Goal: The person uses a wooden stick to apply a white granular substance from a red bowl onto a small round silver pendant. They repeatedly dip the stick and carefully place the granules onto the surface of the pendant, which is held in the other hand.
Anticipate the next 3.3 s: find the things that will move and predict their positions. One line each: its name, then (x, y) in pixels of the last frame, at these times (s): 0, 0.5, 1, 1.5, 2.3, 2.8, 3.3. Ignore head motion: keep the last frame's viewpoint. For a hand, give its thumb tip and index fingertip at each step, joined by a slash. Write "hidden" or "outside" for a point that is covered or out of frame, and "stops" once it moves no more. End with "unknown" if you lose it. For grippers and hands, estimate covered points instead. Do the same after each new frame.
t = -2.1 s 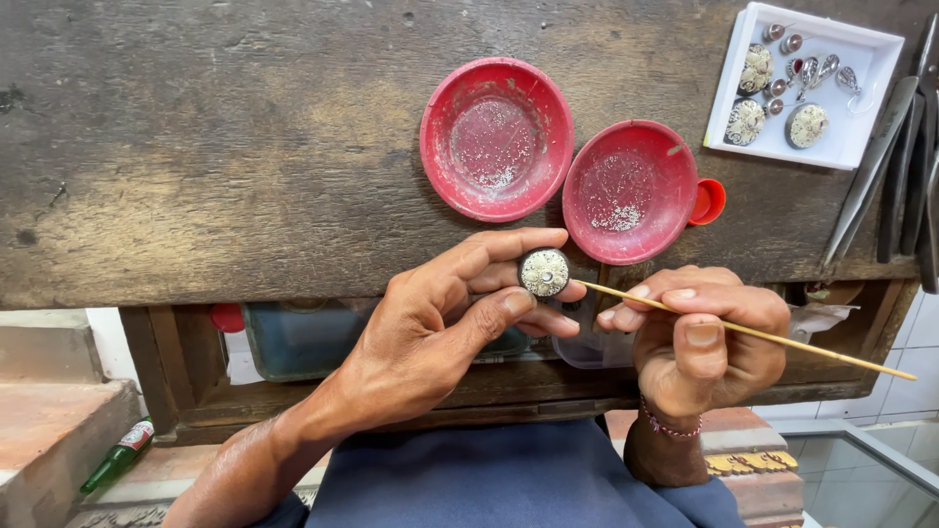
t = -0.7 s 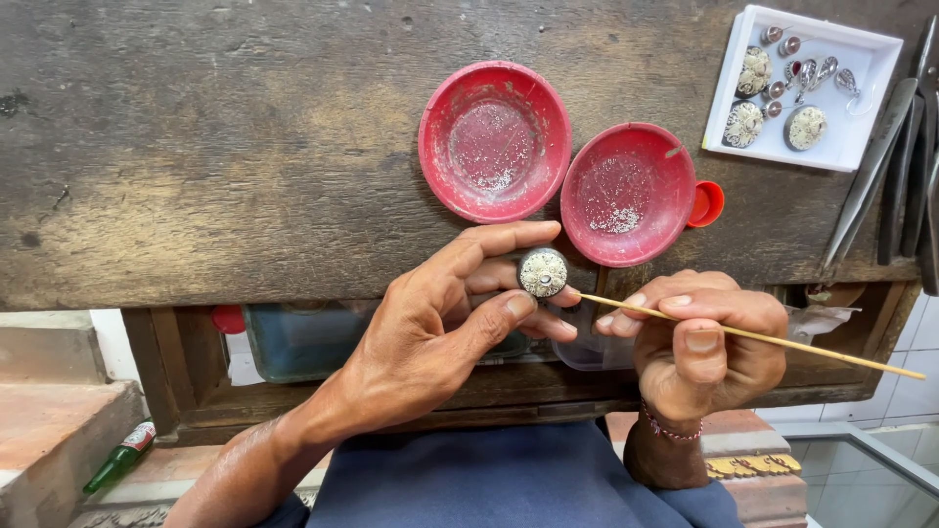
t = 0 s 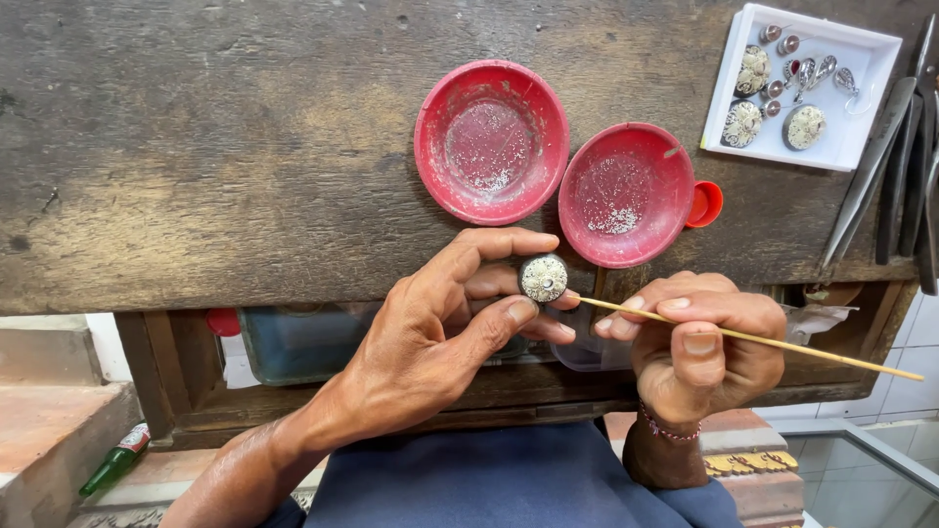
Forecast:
thin wooden stick: (751, 337) (744, 336) (742, 338) (738, 343) (734, 343) stops
left hand: (528, 305)/(552, 245) (542, 329)/(550, 243) (538, 320)/(551, 244) stops
right hand: (697, 323)/(679, 310) (699, 322)/(680, 309) (698, 323)/(680, 311) (683, 327)/(678, 317) (683, 326)/(679, 314) (676, 332)/(674, 321) (670, 330)/(666, 319)

